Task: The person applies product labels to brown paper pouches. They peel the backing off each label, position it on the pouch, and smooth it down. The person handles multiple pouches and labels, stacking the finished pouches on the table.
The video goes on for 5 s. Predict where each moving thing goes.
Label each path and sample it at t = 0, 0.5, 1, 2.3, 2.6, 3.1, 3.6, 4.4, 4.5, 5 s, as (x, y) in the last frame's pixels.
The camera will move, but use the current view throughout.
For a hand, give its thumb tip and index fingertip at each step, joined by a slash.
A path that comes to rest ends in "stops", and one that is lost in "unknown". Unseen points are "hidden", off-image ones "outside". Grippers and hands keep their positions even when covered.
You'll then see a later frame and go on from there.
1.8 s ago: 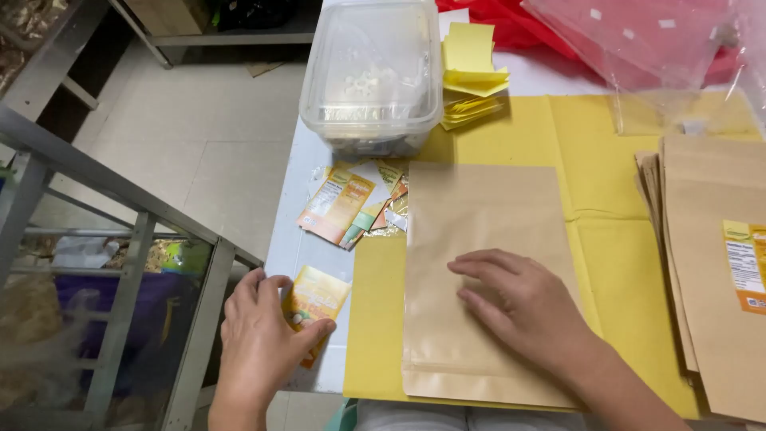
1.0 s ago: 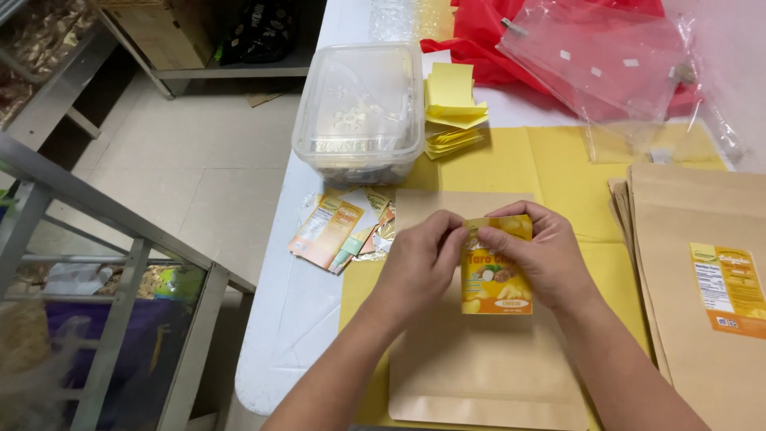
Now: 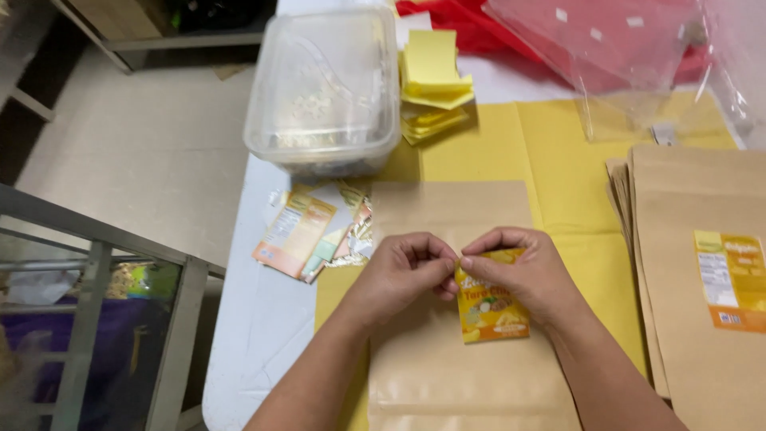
yellow Taro Chips front label: (492, 297) (496, 296) (493, 296) (497, 297) (477, 276) (377, 194) (366, 188) (349, 180) (319, 173) (232, 159)
labelled brown paper pouch: (709, 285) (709, 285) (709, 285) (709, 285) (709, 285) (709, 285) outside outside outside (704, 300)
left hand: (451, 265)/(454, 266) (455, 268)/(457, 268) (457, 268)/(456, 268) (452, 265)/(454, 273) (434, 251)/(435, 250) (332, 197)/(323, 197) (327, 195)/(317, 194) (319, 189)/(303, 195) (291, 187)/(274, 192) (210, 188)/(206, 188)
right hand: (455, 274)/(463, 259) (461, 274)/(467, 260) (465, 269)/(467, 258) (463, 264)/(470, 260) (515, 267)/(516, 228) outside/(718, 384) outside outside outside outside/(510, 383)

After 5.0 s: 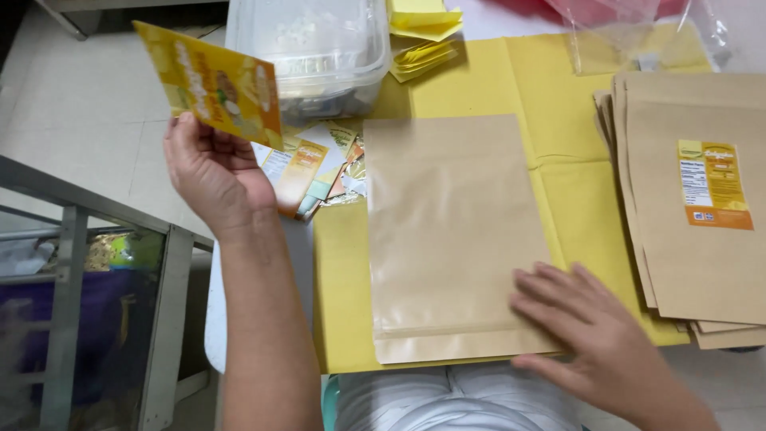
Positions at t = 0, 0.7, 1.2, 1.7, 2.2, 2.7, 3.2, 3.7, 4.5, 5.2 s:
yellow Taro Chips front label: (215, 84) (283, 88) (285, 88) (290, 91) (292, 93) (290, 90) (310, 97) (385, 129) (485, 221) (490, 218)
brown paper pouch: (457, 237) (457, 237) (476, 211) (453, 230) (535, 163) (615, 153) hidden hidden hidden hidden
brown paper pouch: hidden hidden (442, 279) (442, 279) (534, 173) (616, 153) (474, 239) (468, 249) (469, 228) (469, 228)
left hand: (194, 115)/(189, 116) (234, 110)/(231, 113) (236, 109)/(230, 111) (240, 108)/(234, 109) (245, 111)/(237, 117) (243, 107)/(234, 111) (259, 110)/(251, 113) (335, 119)/(331, 117) (448, 181)/(453, 182) (452, 186)/(455, 189)
right hand: (513, 369)/(509, 299) (492, 346)/(474, 301) (555, 259)/(528, 250) (497, 342)/(471, 287) (621, 237)/(619, 209) outside (509, 151)/(500, 113) (480, 142)/(465, 99) (457, 186)/(460, 150) (459, 193)/(461, 146)

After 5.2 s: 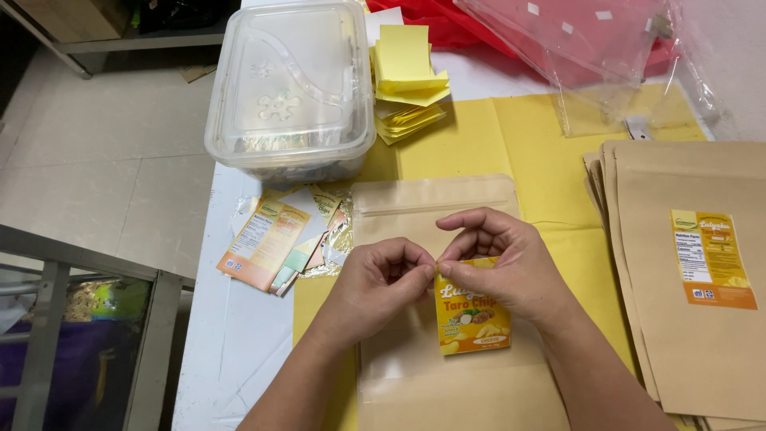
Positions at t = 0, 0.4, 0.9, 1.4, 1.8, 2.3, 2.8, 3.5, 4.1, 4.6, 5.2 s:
yellow Taro Chips front label: (473, 306) (472, 303) (472, 305) (472, 308) (471, 309) (473, 313) (474, 314) (465, 311) (419, 242) (424, 238) (420, 225)
yellow label backing paper: hidden hidden hidden hidden hidden hidden hidden hidden (411, 233) (405, 226) (398, 218)
left hand: (432, 271)/(435, 274) (432, 272)/(434, 275) (425, 275)/(424, 277) (425, 276)/(427, 282) (423, 279)/(425, 281) (420, 282)/(429, 290) (421, 286)/(430, 293) (425, 274)/(430, 277) (432, 279)/(430, 287) (399, 265)/(402, 273) (401, 235)/(382, 226)
right hand: (441, 276)/(442, 226) (441, 276)/(443, 228) (440, 276)/(437, 234) (440, 276)/(437, 236) (437, 278)/(434, 239) (438, 284)/(435, 243) (439, 283)/(436, 245) (437, 279)/(443, 233) (433, 279)/(437, 245) (443, 254)/(437, 245) (439, 248)/(430, 231)

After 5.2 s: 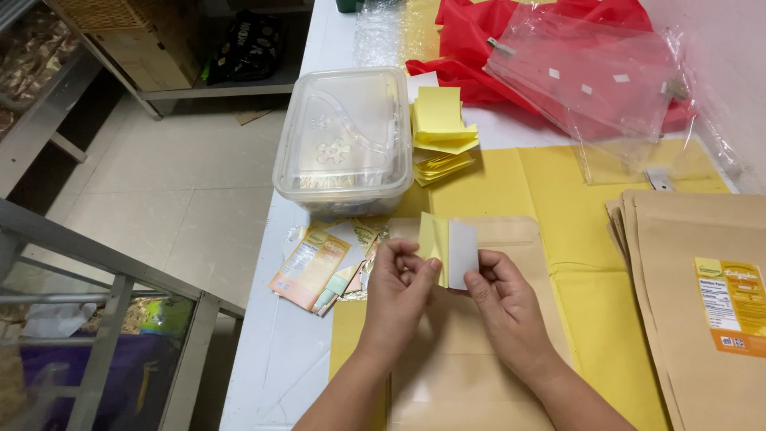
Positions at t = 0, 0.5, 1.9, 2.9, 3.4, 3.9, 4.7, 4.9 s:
yellow Taro Chips front label: (452, 254) (466, 258) (468, 293) (470, 300) stops
left hand: (436, 262)/(419, 253) (432, 270)/(443, 251) (447, 312)/(452, 292) (453, 328)/(452, 300) (452, 329)/(452, 298) (453, 329)/(452, 298) (451, 329)/(458, 301) (453, 335)/(461, 297)
right hand: (470, 274)/(462, 260) (469, 278)/(461, 243) (481, 310)/(483, 289) (485, 331)/(486, 299) (480, 334)/(486, 300) (481, 334)/(486, 300) (483, 335)/(478, 298) (478, 332)/(470, 297)

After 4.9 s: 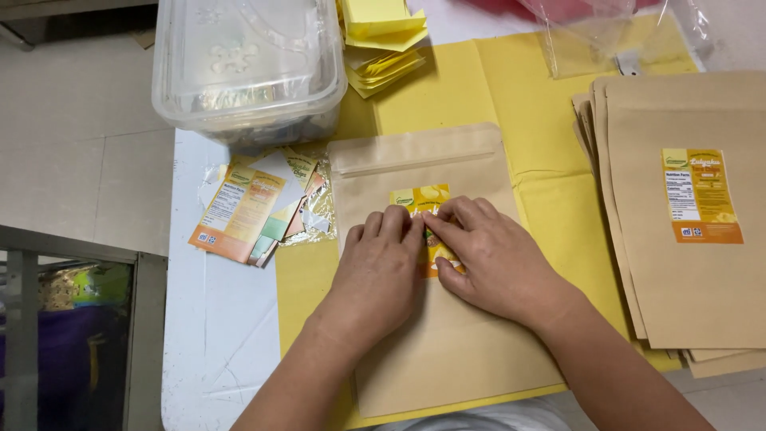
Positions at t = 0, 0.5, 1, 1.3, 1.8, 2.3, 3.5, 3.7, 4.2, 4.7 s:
yellow Taro Chips front label: (425, 230) (425, 234) (427, 237) (422, 214) (427, 246) (425, 229) (425, 240) stops
yellow label backing paper: hidden hidden hidden (431, 219) (487, 403) outside (385, 32) stops
left hand: (412, 271)/(418, 228) (392, 243)/(391, 194) (393, 311)/(402, 311) (389, 259)/(402, 247) (426, 422)/(434, 415) outside/(366, 1) (366, 355)/(354, 310) (376, 362)/(360, 313) (363, 365)/(343, 304) (365, 365)/(344, 300)
right hand: (438, 264)/(429, 227) (439, 234)/(441, 196) (415, 194)/(397, 196) (402, 189)/(393, 203) (396, 214)/(397, 200) (396, 269)/(400, 209) (490, 259)/(521, 209) (494, 267)/(522, 215) (492, 291)/(517, 232) (490, 289)/(513, 232)

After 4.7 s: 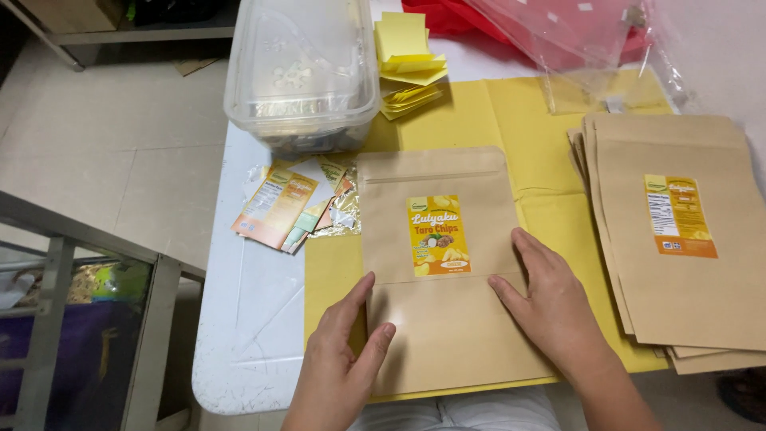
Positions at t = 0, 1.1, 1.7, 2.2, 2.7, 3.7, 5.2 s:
brown paper pouch: (450, 268) (588, 187) (470, 266) (456, 268) stops
orange nutrition facts label: (274, 207) (274, 207) (274, 203) (372, 212) (485, 275) (478, 251) (480, 252)
left hand: (386, 330)/(369, 276) (353, 245)/(333, 193) (285, 218)/(244, 195) (343, 220)/(343, 218) (442, 242)/(444, 241) (441, 228)/(443, 229) (439, 227)/(441, 227)
right hand: (495, 282)/(516, 234) (659, 300)/(661, 297) (535, 331)/(504, 313) (498, 358)/(479, 306) (452, 248)/(456, 232) (443, 235)/(447, 226) (450, 231)/(454, 228)

